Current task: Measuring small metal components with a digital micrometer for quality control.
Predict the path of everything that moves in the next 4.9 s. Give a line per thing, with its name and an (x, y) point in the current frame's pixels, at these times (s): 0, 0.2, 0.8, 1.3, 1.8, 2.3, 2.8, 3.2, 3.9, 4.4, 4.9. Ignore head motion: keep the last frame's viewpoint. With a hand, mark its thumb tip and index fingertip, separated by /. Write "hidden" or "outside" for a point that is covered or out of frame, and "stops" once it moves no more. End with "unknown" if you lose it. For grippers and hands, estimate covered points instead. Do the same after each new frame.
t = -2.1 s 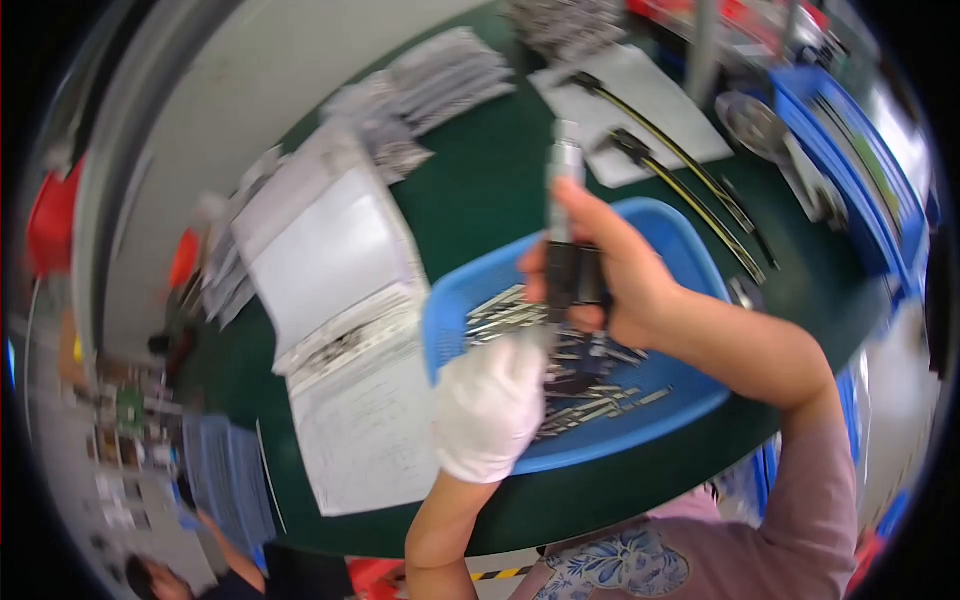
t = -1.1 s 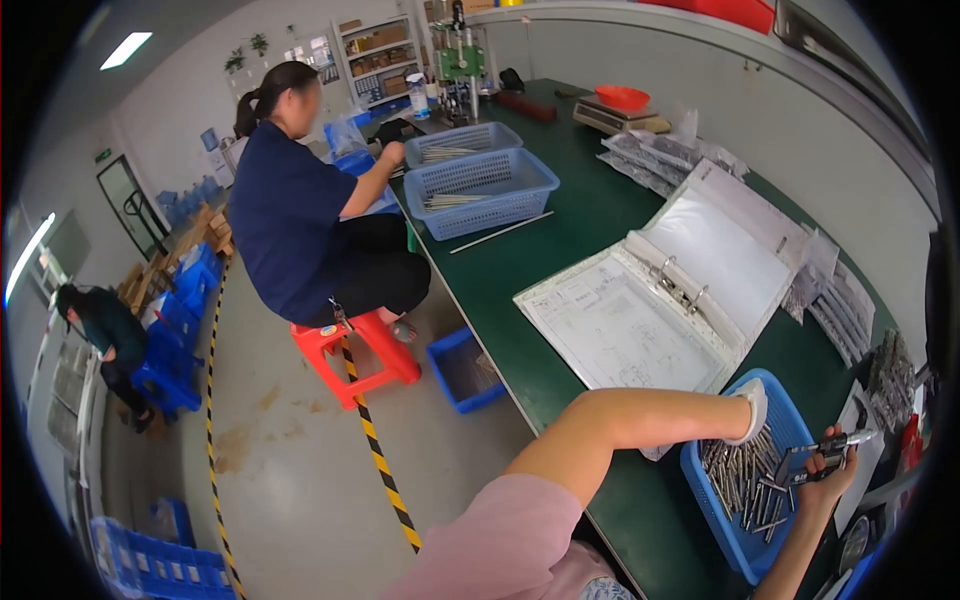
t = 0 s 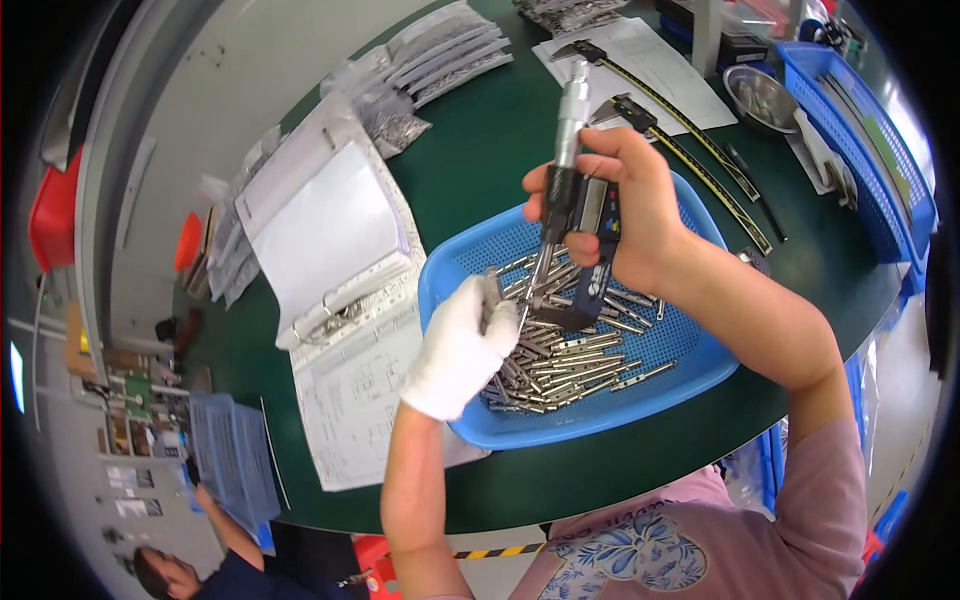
digital micrometer: (567, 201) (553, 226) (559, 232) (555, 233) (556, 231) (552, 235) (546, 235) (544, 244) (612, 196) (583, 207) (574, 245)
small steel shaft: (492, 297) (464, 292) (489, 310) (492, 320) (496, 313) (494, 315) (492, 316) (490, 324) (462, 247) (478, 217) (502, 221)
left hand: (514, 301)/(499, 311) (454, 276)/(471, 295) (482, 297)/(497, 309) (480, 308)/(503, 323) (490, 304)/(512, 312) (485, 306)/(512, 313) (479, 306)/(506, 313) (473, 310)/(497, 316) (462, 246)/(497, 256) (483, 213)/(505, 219) (513, 231)/(526, 226)
right hand: (591, 135)/(538, 187) (582, 136)/(523, 214) (591, 123)/(517, 233) (580, 134)/(514, 239) (585, 134)/(515, 237) (583, 128)/(510, 234) (586, 121)/(505, 233) (575, 135)/(501, 247) (625, 151)/(582, 159) (592, 156)/(552, 177) (569, 186)/(535, 214)

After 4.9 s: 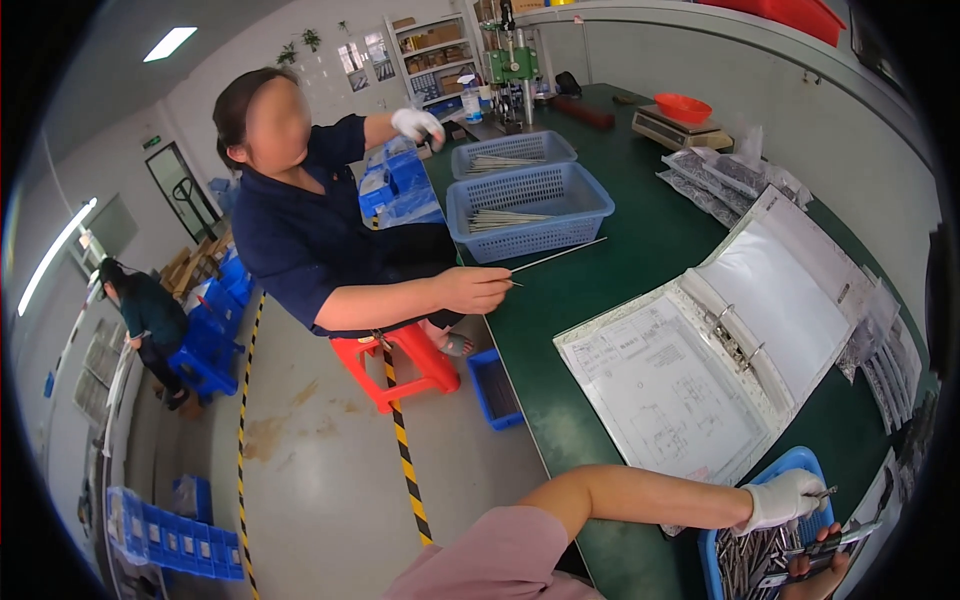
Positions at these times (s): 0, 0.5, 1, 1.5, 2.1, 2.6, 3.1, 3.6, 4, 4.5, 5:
digital micrometer: (819, 552) (817, 554) (836, 539) (829, 543) (831, 544) (834, 546) (833, 543) (829, 542) (824, 548) (822, 552) (845, 542)
small steel shaft: (821, 492) (812, 502) (791, 533) (773, 541) (776, 543) (775, 543) (773, 539) (775, 538) (782, 547) hidden hidden
left hand: (815, 503)/(815, 510) (805, 513)/(808, 515) (787, 527)/(801, 529) (769, 533)/(789, 539) (773, 532)/(794, 539) (772, 533)/(792, 538) (771, 528)/(791, 535) (771, 534)/(789, 537) (777, 546)/(789, 544) (780, 550)/(792, 546) (735, 562)/(738, 554)

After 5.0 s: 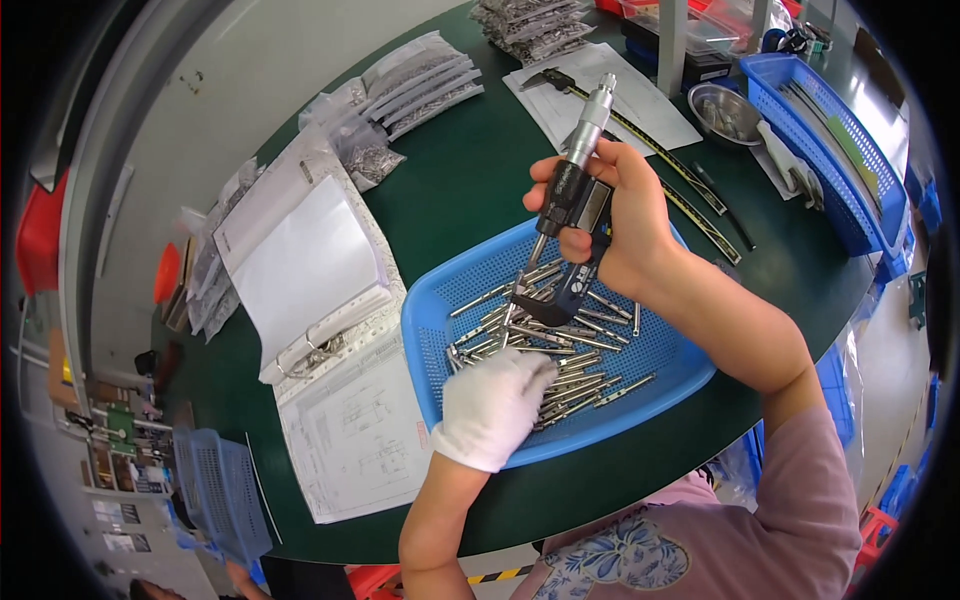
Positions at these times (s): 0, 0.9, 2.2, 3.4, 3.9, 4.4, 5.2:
digital micrometer: (567, 193) (560, 186) (562, 184) (543, 264) (537, 270) (534, 269) (527, 266)
small steel shaft: hidden hidden (455, 308) (486, 332) stops
left hand: (549, 376)/(542, 367) (547, 401)/(542, 377) (466, 303)/(479, 313) (469, 319)/(504, 332) (470, 320)/(504, 333) (468, 323)/(504, 338) (464, 324)/(496, 334)
right hand: (599, 145)/(542, 176) (592, 150)/(539, 167) (594, 134)/(535, 170) (576, 151)/(503, 263) (571, 154)/(497, 269) (555, 164)/(495, 274) (551, 160)/(489, 272)

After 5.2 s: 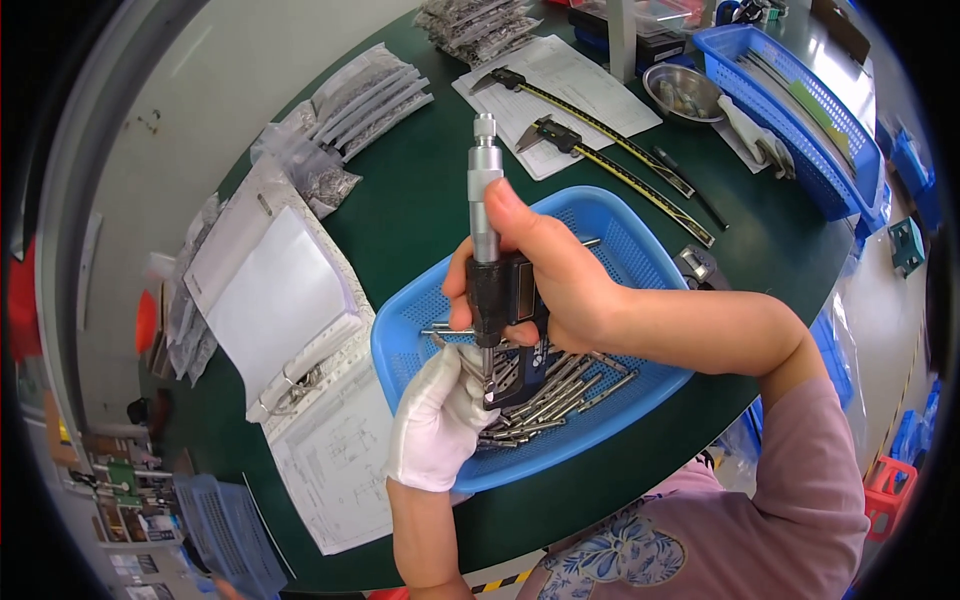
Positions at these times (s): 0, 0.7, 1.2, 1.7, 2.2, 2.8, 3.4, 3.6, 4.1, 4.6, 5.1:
digital micrometer: (492, 288) (501, 270) (501, 272) (498, 275) (498, 280) (494, 286) (482, 283) (478, 296) (514, 229) (507, 229) (504, 275)
small steel shaft: (459, 357) (485, 370) (483, 375) (492, 374) (499, 381) (488, 380) (489, 367) (494, 381) hidden hidden hidden
left hand: (438, 348)/(472, 354) (464, 366)/(471, 332) (463, 371)/(469, 335) (465, 375)/(473, 336) (467, 384)/(479, 344) (464, 386)/(475, 341) (471, 360)/(479, 336) (500, 374)/(499, 360) (525, 369)/(512, 358) (454, 313)/(449, 316) (444, 351)/(455, 343)
right hand: (505, 172)/(454, 297) (514, 170)/(462, 270) (514, 173)/(463, 271) (509, 180)/(460, 274) (493, 175)/(460, 286) (497, 181)/(455, 292) (480, 203)/(451, 285) (468, 217)/(451, 300) (515, 147)/(480, 220) (510, 148)/(469, 221) (515, 161)/(466, 268)

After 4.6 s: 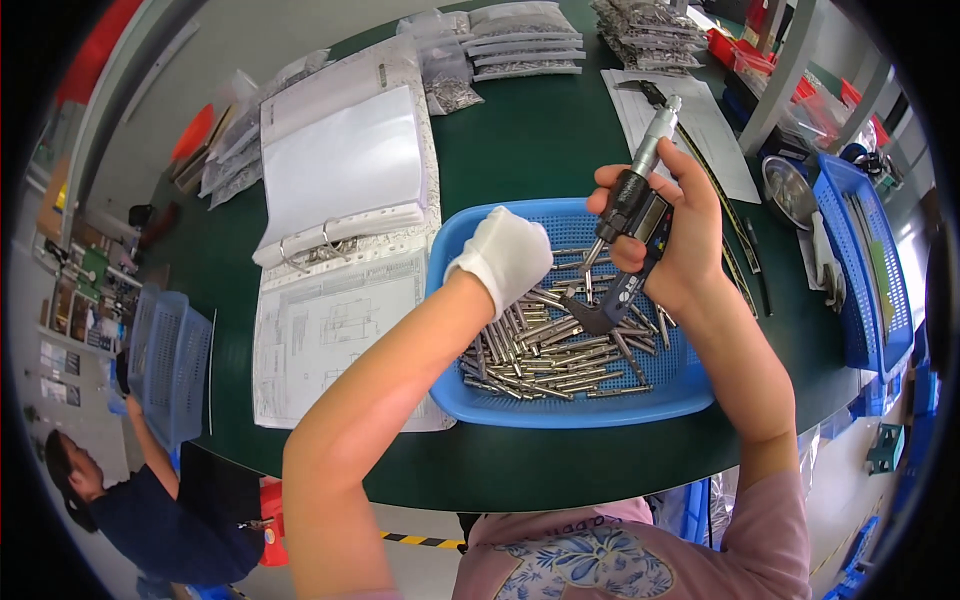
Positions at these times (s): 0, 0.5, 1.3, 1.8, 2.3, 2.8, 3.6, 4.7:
digital micrometer: (629, 201) (615, 233) (618, 241) (617, 246) (613, 244) (615, 238) (609, 232) (607, 240)
small steel shaft: hidden (529, 285) (531, 289) (531, 297) (530, 296) (526, 298) (518, 300) (549, 339)
left hand: (517, 257)/(512, 258) (517, 275)/(530, 273) (522, 281)/(539, 283) (524, 289)/(539, 289) (524, 292)/(538, 290) (514, 292)/(540, 291) (512, 298)/(526, 279) (523, 322)/(553, 292)
right hand: (665, 141)/(601, 178) (667, 152)/(586, 211) (670, 157)/(584, 220) (676, 163)/(577, 232) (675, 162)/(576, 230) (663, 155)/(575, 237) (651, 165)/(582, 214) (645, 153)/(571, 234)

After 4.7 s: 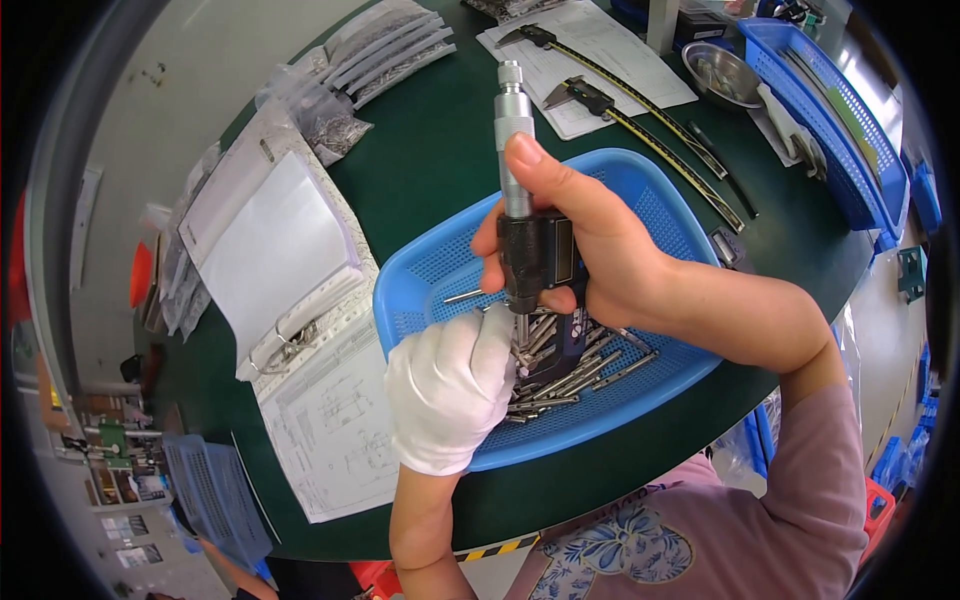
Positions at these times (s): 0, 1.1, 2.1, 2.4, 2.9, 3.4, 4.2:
digital micrometer: (526, 249) (549, 152) (530, 228) (531, 239) stops
small steel shaft: (519, 360) (531, 342) hidden hidden hidden hidden hidden
left hand: (488, 351)/(503, 313) (511, 342)/(505, 338) (433, 309)/(456, 310) (438, 311)/(462, 313) unknown
right hand: (527, 127)/(487, 254) (583, 84)/(513, 138) (554, 106)/(490, 221) (550, 116)/(485, 233) (555, 114)/(488, 237) (554, 120)/(487, 239) (562, 117)/(486, 242)

